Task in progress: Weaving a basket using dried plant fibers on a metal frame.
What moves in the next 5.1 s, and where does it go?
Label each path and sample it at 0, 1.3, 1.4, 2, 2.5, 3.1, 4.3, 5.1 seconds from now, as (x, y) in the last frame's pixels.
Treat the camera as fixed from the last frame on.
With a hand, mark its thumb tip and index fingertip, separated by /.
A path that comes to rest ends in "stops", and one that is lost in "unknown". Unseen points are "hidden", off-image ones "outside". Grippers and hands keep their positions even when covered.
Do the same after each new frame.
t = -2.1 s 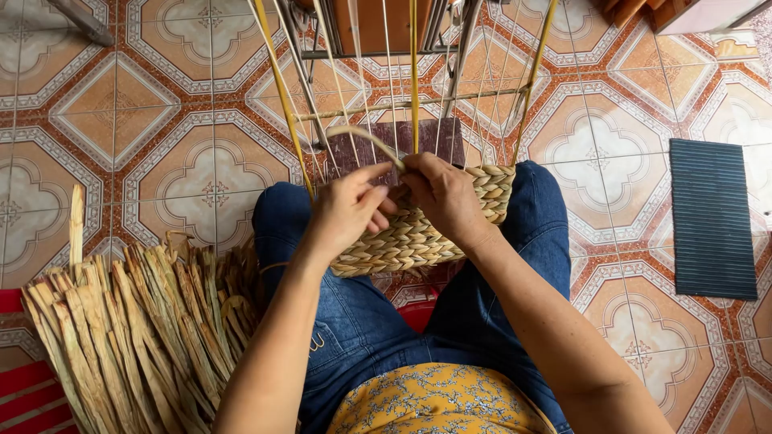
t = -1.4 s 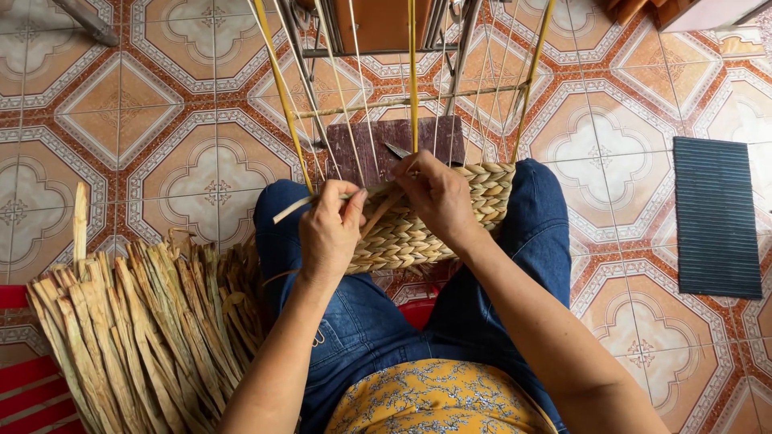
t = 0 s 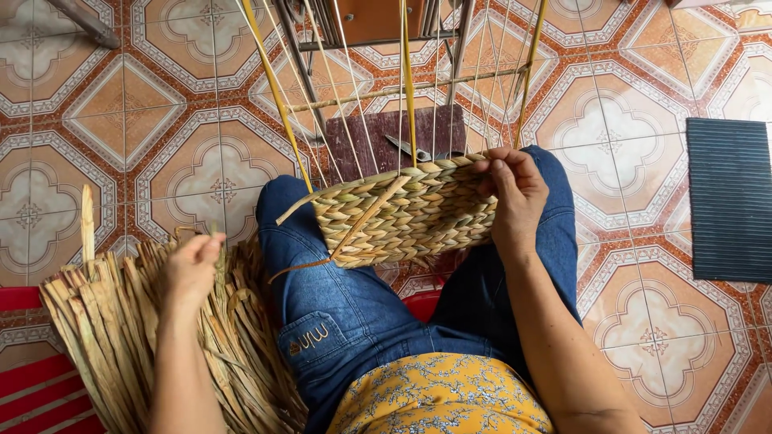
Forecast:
short pale fiber strand: (328, 193) (329, 189) (327, 195) (323, 223) (313, 226) hidden hidden hidden
thin brown fiber strand: (356, 229) (350, 233) (369, 218) (294, 281) (312, 225) (336, 148) hidden (272, 195)
long tan fiber strand: hidden (212, 130) (273, 213) (293, 224) (279, 217) (242, 240) (274, 215) (283, 132)
left hand: (209, 239)/(214, 235) (199, 164)/(192, 163) (388, 192)/(389, 169) (403, 175)/(398, 164) (397, 195)/(386, 173) (359, 168)/(339, 160) (351, 185)/(350, 173) (353, 171)/(353, 186)
right hand: (498, 161)/(493, 152) (406, 165)/(411, 163) (417, 171)/(418, 168) (423, 198)/(426, 193) (401, 140)/(407, 136) (383, 164)/(387, 158) (380, 162)/(381, 155) (374, 161)/(375, 152)

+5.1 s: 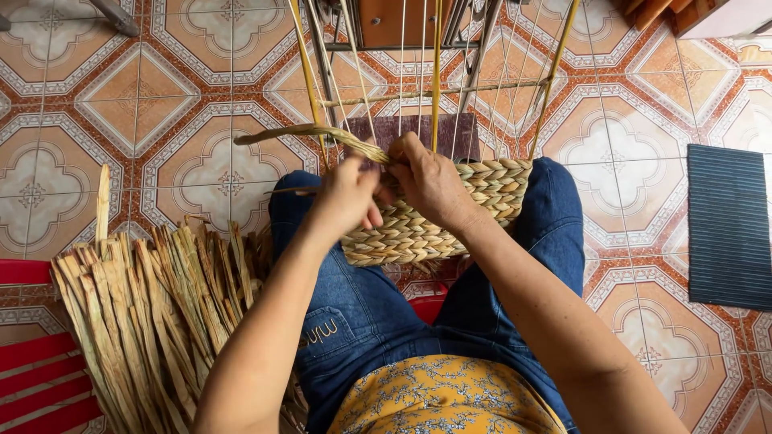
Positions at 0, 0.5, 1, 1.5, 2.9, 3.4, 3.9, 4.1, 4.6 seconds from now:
thin brown fiber strand: (296, 189) (319, 200) (342, 211) hidden hidden hidden hidden hidden hidden
long tan fiber strand: (311, 129) (328, 96) (354, 190) (238, 222) (219, 246) (176, 263) (286, 97) (207, 115) (312, 185)
left hand: (375, 172)/(374, 187) (319, 145)/(351, 126) (335, 194)/(319, 195) (355, 196)/(346, 185) (337, 198)/(328, 184) (327, 199)/(331, 186) (336, 156)/(343, 148) (300, 146)/(316, 152) (333, 183)/(306, 166)
right hand: (396, 163)/(398, 155) (386, 157)/(386, 153) (378, 165)/(385, 160) (367, 191)/(362, 171) (364, 168)/(369, 164) (350, 197)/(344, 171) (358, 170)/(358, 162) (357, 166)/(356, 165) (341, 177)/(346, 167)

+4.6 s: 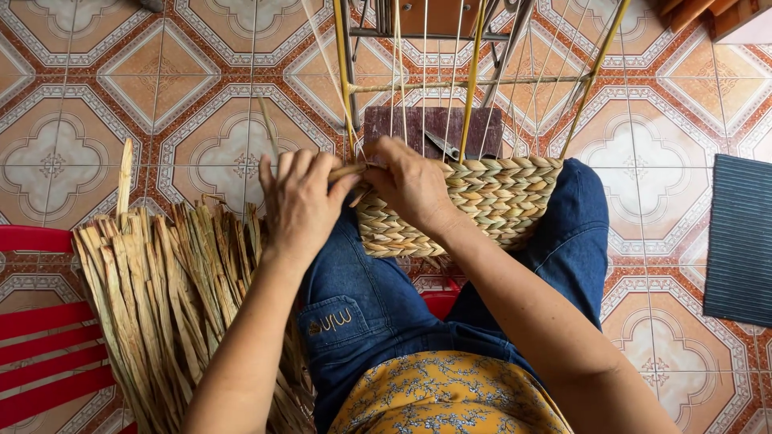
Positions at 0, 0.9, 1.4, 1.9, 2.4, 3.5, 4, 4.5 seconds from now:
thin brown fiber strand: hidden hidden hidden hidden (299, 155) (307, 144) (324, 150) (297, 141)
long tan fiber strand: (338, 174) (265, 210) (251, 224) (337, 217) (325, 231) stops
long golden fiber strand: hidden hidden hidden hidden hidden hidden (230, 218) (243, 179)
left hand: (359, 173)/(333, 154) (369, 197)/(345, 190) (360, 177)/(346, 173) (343, 147)/(360, 140) (197, 143)/(196, 138) unknown
right hand: (368, 167)/(373, 157) (372, 157)/(381, 151) (362, 167)/(361, 158) (362, 149)/(363, 154) (367, 170)/(360, 142) (369, 160)/(363, 145) (369, 163)/(365, 149) (370, 158)/(367, 153)

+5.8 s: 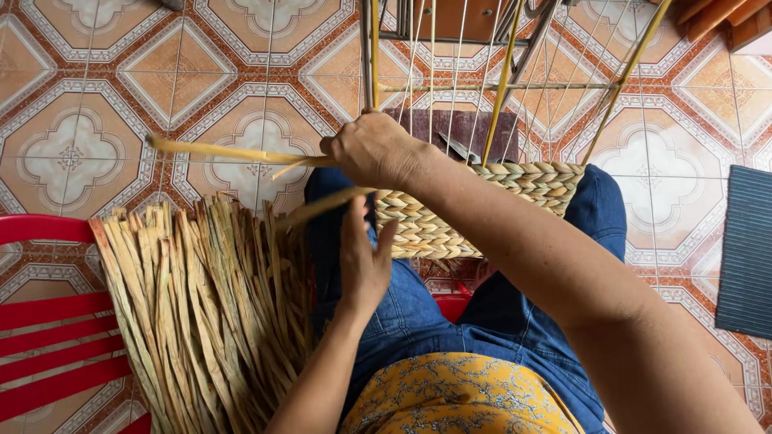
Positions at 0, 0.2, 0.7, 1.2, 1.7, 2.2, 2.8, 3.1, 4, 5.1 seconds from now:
long tan fiber strand: (323, 205) (307, 174) (403, 78) (419, 85) (419, 138) (476, 280) (425, 280) (423, 284) (418, 290) (530, 176)
long golden fiber strand: (235, 152) (233, 146) (241, 160) (276, 138) (251, 163) (394, 307) (554, 220) (506, 210) (579, 245) (558, 217)
left hand: (402, 225)/(368, 192) (373, 183)/(372, 182) (359, 163)/(365, 154) (357, 157)/(385, 151) (369, 159)/(373, 158) (378, 174)/(382, 155) (391, 172)/(392, 161) (380, 168)/(383, 159) (397, 161)/(405, 152) (396, 155)/(396, 148)
right hand: (337, 159)/(350, 154) (339, 162)/(349, 153) (349, 164)/(337, 146) (388, 155)/(394, 129) (413, 218)/(401, 207) (420, 248)/(409, 234) (434, 179)/(419, 163) (398, 143)/(400, 115) (450, 185)/(458, 171) (416, 154)/(410, 142)

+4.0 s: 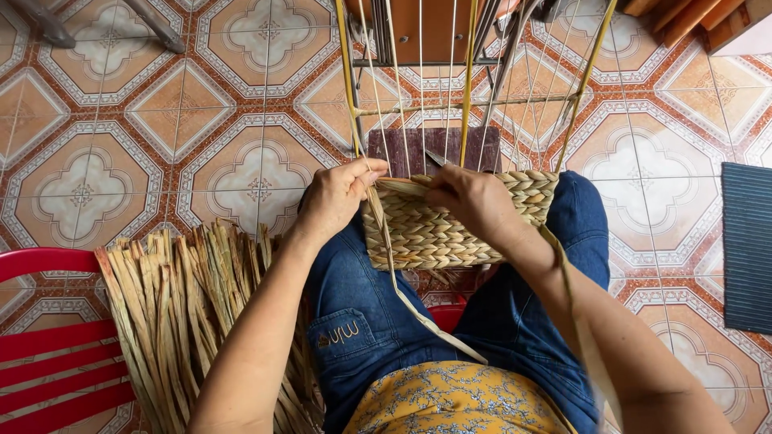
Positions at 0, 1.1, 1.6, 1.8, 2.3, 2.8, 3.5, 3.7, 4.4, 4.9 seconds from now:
long tan fiber strand: (404, 299) (501, 184) (481, 237) (431, 205) (512, 229) (548, 241) (470, 248) (454, 260) (460, 241) (460, 241)
long golden fiber strand: (555, 247) (530, 221) (577, 268) (580, 269) (566, 253) (478, 121) (532, 63) (463, 137) (546, 211) (552, 211)
left hand: (377, 177)/(385, 169) (376, 172)/(375, 165) (394, 176)/(403, 171) (391, 169)/(397, 168) (394, 161)/(390, 156) (395, 172)/(394, 172) (393, 169)/(398, 165) (403, 165)/(408, 166) (343, 183)/(350, 170) (365, 191)/(373, 189)
right hand: (429, 196)/(436, 183) (393, 169)/(387, 159) (432, 188)/(443, 166) (442, 187)/(453, 181) (421, 199)/(431, 194) (421, 171)/(417, 161) (409, 173)/(407, 167) (442, 171)/(431, 176) (427, 177)/(431, 174) (432, 178)/(434, 175)

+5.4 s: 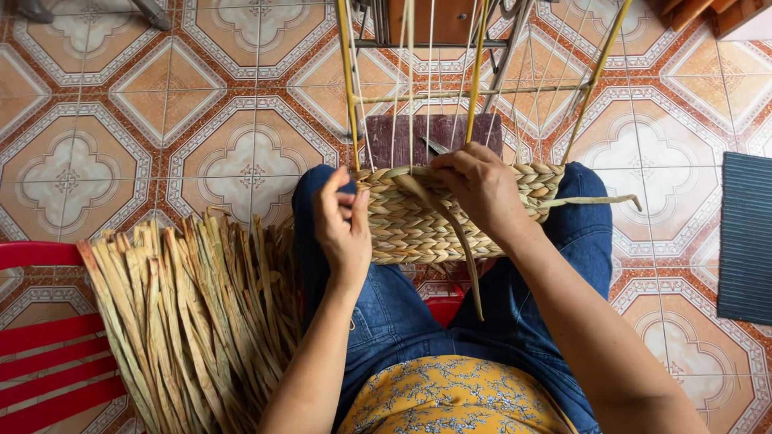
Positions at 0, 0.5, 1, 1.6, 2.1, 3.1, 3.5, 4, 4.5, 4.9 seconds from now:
long tan fiber strand: (461, 235) (569, 218) (506, 160) (481, 205) (587, 209) (484, 233) (489, 230) (493, 105) (455, 87) (455, 110)
long golden fiber strand: (561, 201) (570, 185) (561, 201) (579, 245) (469, 174) (577, 155) (576, 176) (568, 183) (566, 189) (562, 193)
left hand: (365, 189)/(361, 181) (417, 160)/(417, 155) (410, 156)/(412, 154) (426, 149)/(432, 153) (446, 182)/(446, 155) (448, 158)/(454, 153) (440, 156)/(425, 148) (457, 162)/(451, 163) (453, 141)/(453, 140) (451, 156)/(451, 151)
right hand: (440, 171)/(440, 165) (455, 181)/(455, 170) (436, 151)/(432, 145) (484, 175)/(490, 171) (474, 187)/(482, 178) (488, 172)/(498, 155) (489, 181)/(505, 166) (477, 136)/(479, 118) (484, 135)/(481, 103) (485, 145)/(479, 140)

